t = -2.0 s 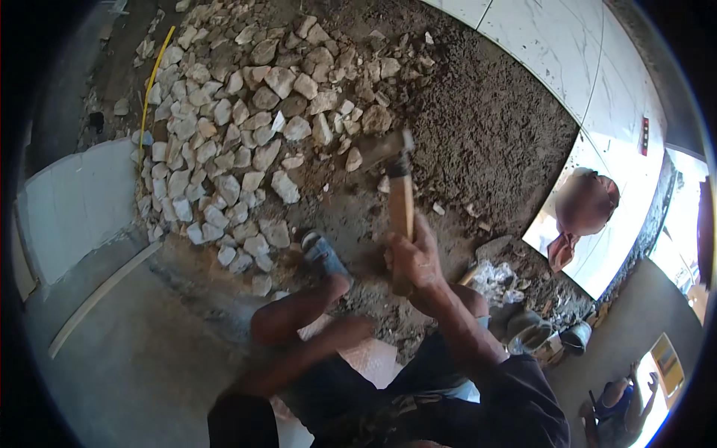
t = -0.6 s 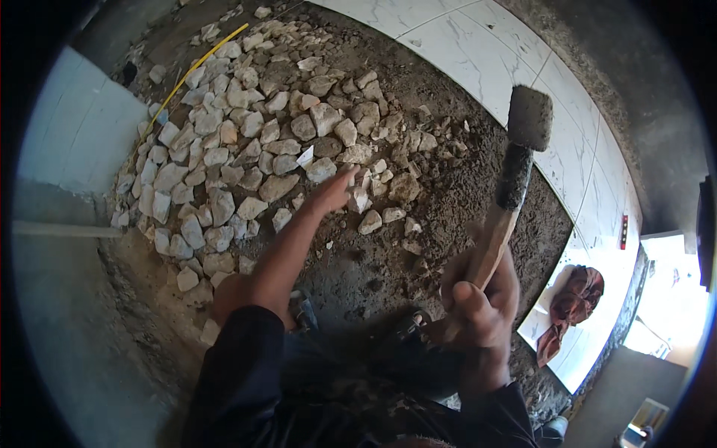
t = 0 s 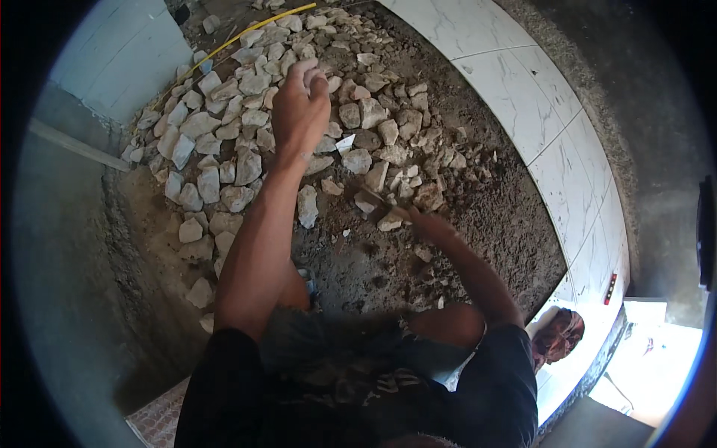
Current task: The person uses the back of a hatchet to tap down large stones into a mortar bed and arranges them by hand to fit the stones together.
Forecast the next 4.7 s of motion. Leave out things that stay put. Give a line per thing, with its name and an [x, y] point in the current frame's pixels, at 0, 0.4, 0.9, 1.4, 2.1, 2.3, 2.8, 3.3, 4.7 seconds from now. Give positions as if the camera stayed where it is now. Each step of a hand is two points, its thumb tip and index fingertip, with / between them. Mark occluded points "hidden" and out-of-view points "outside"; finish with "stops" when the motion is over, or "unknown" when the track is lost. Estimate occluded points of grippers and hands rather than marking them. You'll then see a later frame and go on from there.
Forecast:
hatchet with wooden handle: [387, 207] [454, 150] [410, 152] [384, 175] [423, 160] [392, 210] [402, 191] [391, 194] [347, 139]
left hand: [322, 76]/[313, 64] [323, 69]/[319, 58] [304, 67]/[304, 54] [269, 68]/[272, 54] [281, 64]/[287, 53] [288, 68]/[295, 57] [288, 67]/[299, 57] [297, 73]/[308, 63] [270, 80]/[276, 72]
right hand: [408, 225]/[408, 213] [424, 176]/[430, 171] [418, 192]/[428, 186] [407, 204]/[414, 199] [399, 187]/[413, 173] [403, 227]/[409, 218] [412, 214]/[404, 191] [405, 206]/[403, 195] [352, 165]/[362, 158]

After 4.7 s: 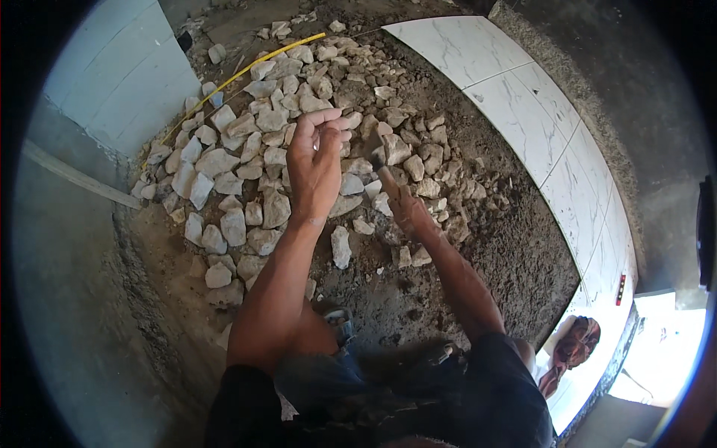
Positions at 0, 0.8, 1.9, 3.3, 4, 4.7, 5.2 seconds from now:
hatchet with wooden handle: [385, 176] [388, 202] [424, 80] [387, 134] [383, 124] [519, 87] [415, 93]
left hand: [335, 125]/[339, 114] [368, 121]/[372, 111] [328, 108]/[330, 93] [329, 115]/[331, 101] [318, 112]/[321, 100] [323, 105]/[324, 94] [302, 109]/[304, 95]
right hand: [393, 202]/[401, 194] [392, 214]/[390, 203] [407, 130]/[425, 123] [389, 176]/[398, 170] [382, 170]/[390, 166] [421, 122]/[424, 114] [392, 161]/[399, 162]

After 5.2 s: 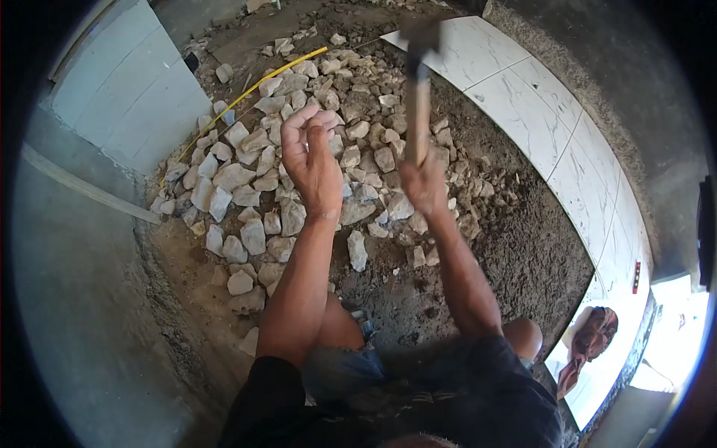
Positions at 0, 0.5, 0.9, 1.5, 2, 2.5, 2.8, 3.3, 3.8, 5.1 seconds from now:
hatchet with wooden handle: [418, 101] [387, 195] [393, 211] [468, 160] [442, 104] [404, 163] [521, 120] [465, 86] [397, 207] [455, 238]
left hand: [317, 122]/[317, 110] [328, 122]/[327, 108] [322, 121]/[321, 107] [319, 121]/[318, 108] [313, 124]/[312, 110] [341, 124]/[341, 110] [338, 123]/[341, 111] [341, 120]/[344, 109] [326, 127]/[330, 116] [407, 151]/[407, 148]
right hand: [401, 165]/[408, 165] [393, 237]/[395, 235] [392, 228]/[392, 223] [393, 187]/[395, 181] [390, 186]/[386, 176] [409, 211]/[410, 213] [447, 147]/[447, 146] [429, 145]/[433, 148] [394, 238]/[393, 246] [475, 254]/[475, 240]

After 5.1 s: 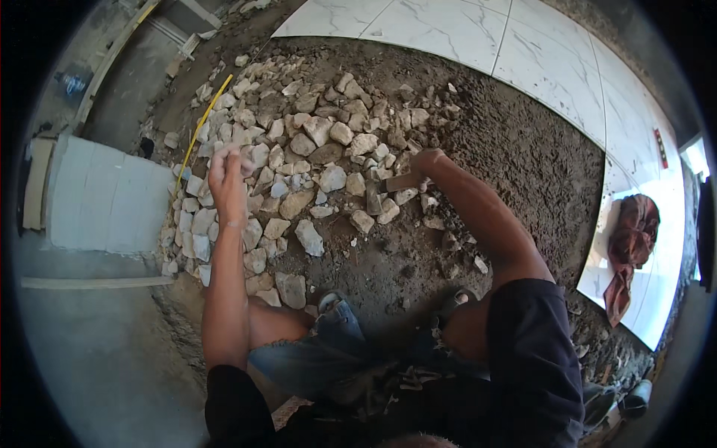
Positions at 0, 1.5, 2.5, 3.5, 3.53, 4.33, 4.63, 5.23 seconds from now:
hatchet with wooden handle: [394, 186] [426, 252] [407, 89] [403, 133] [389, 128] [390, 30] [402, 139] [409, 154]
small beige stone: [362, 221] [370, 223] [356, 186] [322, 179] stops
left hand: [234, 150]/[240, 146] [361, 225]/[360, 207] [353, 183]/[354, 172] [323, 219]/[314, 207] [317, 224]/[308, 211] [318, 220]/[308, 207] [324, 219]/[313, 206] [325, 218]/[315, 204]
right hand: [424, 192]/[421, 177] [448, 272]/[443, 266] [399, 158]/[407, 127] [398, 160]/[406, 157] [387, 156]/[396, 154] [365, 99]/[390, 84] [408, 164]/[413, 159] [406, 172]/[414, 165]

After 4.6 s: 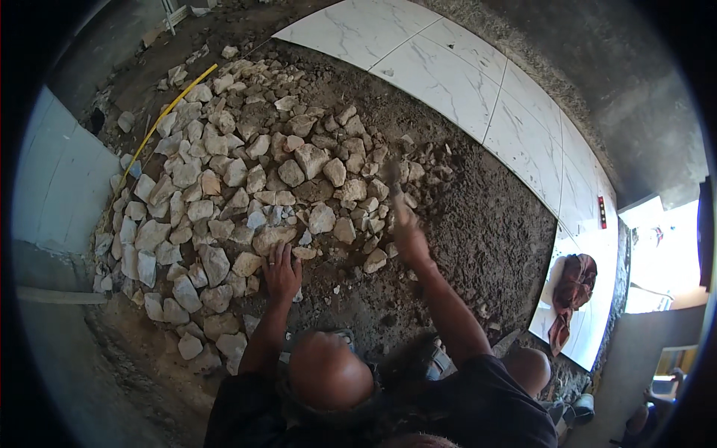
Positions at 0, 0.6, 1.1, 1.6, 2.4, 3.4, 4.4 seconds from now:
hatchet with wooden handle: [397, 196] [396, 210] [396, 211] [390, 219] [394, 149] [334, 193] [401, 72]
right hand: [400, 222]/[403, 217] [392, 227]/[399, 222] [396, 226]/[404, 220] [397, 242]/[405, 236] [382, 206]/[391, 203] [354, 215]/[359, 209] [377, 143]/[386, 138]

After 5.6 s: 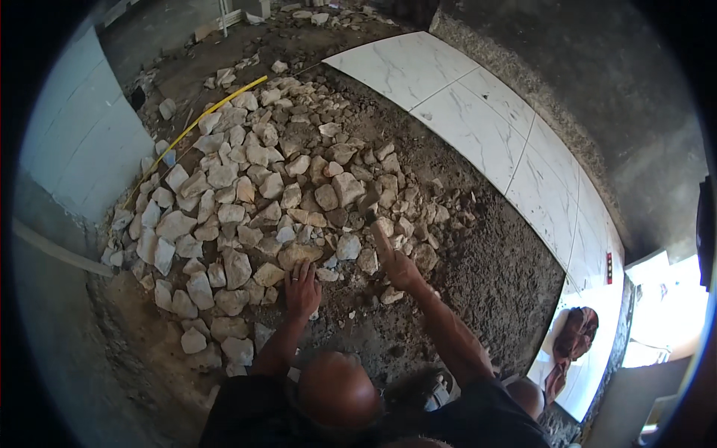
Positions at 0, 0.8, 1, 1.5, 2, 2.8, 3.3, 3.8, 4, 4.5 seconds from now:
hatchet with wooden handle: [378, 231] [371, 172] [516, 59] [380, 197] [609, 91] [443, 144] [428, 197] [423, 268] [429, 271] [430, 262]
left hand: [318, 280]/[314, 264] [319, 282]/[317, 265] [321, 281]/[317, 263] [317, 284]/[312, 267] [320, 280]/[316, 264] [322, 277]/[318, 260] [321, 279]/[318, 262] [319, 278]/[316, 259] [320, 279]/[313, 258] [324, 235]/[324, 217]
right hand: [388, 255]/[395, 252] [383, 209]/[387, 212] [448, 111]/[453, 107] [377, 242]/[383, 244] [520, 77]/[553, 73] [407, 175]/[407, 175] [447, 238]/[449, 237] [451, 275]/[450, 271] [459, 280]/[456, 274] [456, 263]/[459, 259]

